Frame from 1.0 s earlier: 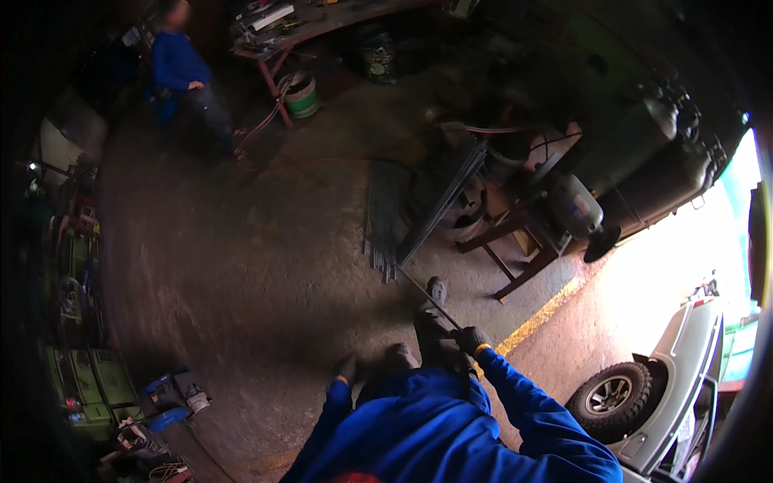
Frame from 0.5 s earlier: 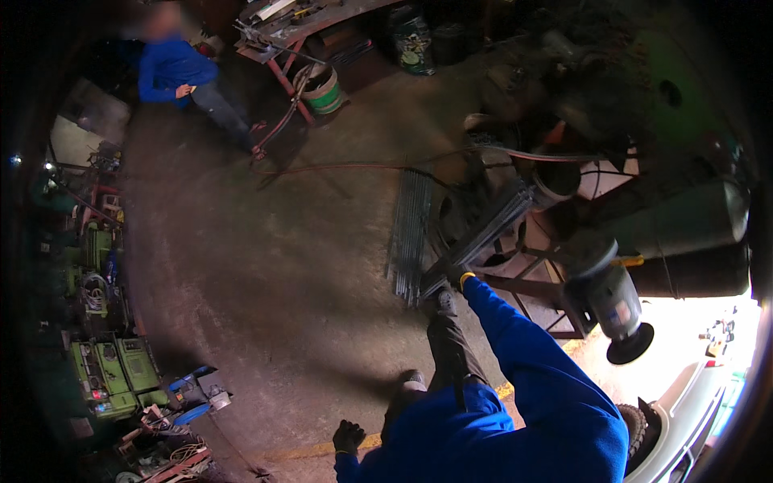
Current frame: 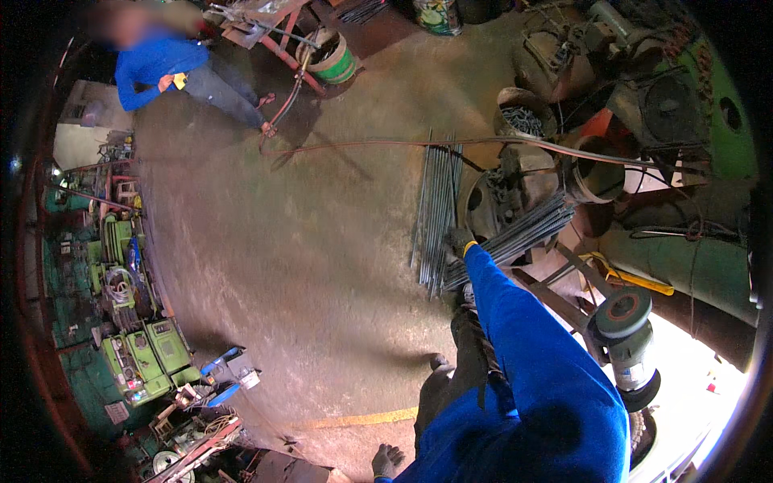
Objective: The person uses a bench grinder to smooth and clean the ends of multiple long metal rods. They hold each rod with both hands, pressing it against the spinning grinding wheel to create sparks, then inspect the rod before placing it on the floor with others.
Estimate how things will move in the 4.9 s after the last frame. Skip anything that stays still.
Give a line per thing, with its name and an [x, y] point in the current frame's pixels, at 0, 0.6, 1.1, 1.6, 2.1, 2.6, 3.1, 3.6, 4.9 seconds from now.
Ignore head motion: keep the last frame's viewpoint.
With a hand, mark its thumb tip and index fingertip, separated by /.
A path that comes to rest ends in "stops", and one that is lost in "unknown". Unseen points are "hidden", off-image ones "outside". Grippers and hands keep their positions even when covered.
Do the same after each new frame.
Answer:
long metal rod: hidden hidden hidden hidden hidden [511, 247] [512, 251] [492, 296] outside
left hand: [380, 446]/[389, 449] [381, 435]/[392, 435] [376, 426]/[387, 428] [373, 425]/[383, 428] [371, 423]/[380, 426] [367, 421]/[376, 423] [358, 410]/[367, 412] [339, 387]/[345, 388] outside
right hand: [442, 244]/[446, 239] [444, 221]/[435, 228] [483, 261]/[488, 263] [574, 210]/[577, 218] [569, 211]/[578, 226] [552, 214]/[550, 215] [551, 221]/[547, 219] [490, 285]/[497, 279] outside

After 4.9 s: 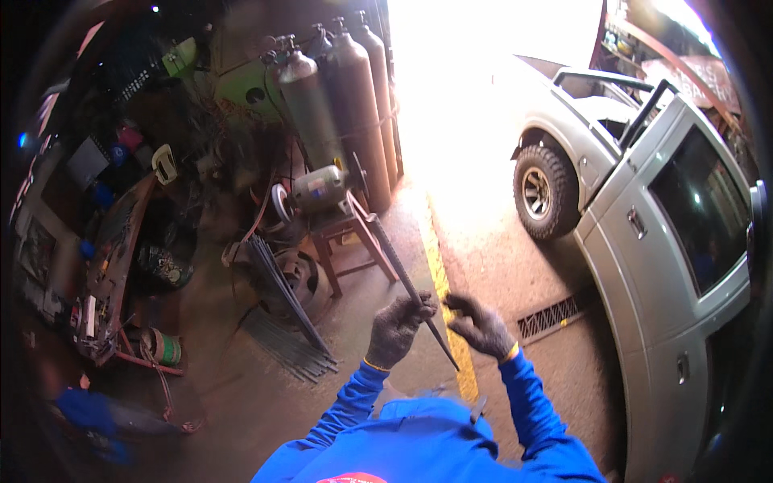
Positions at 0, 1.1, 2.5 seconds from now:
long metal rod: [417, 298] [429, 230] [436, 222]
left hand: [427, 314]/[429, 300] [405, 206]/[420, 212] [393, 214]/[408, 214]
right hand: [451, 328]/[454, 298] [493, 286]/[485, 299] [501, 234]/[501, 250]

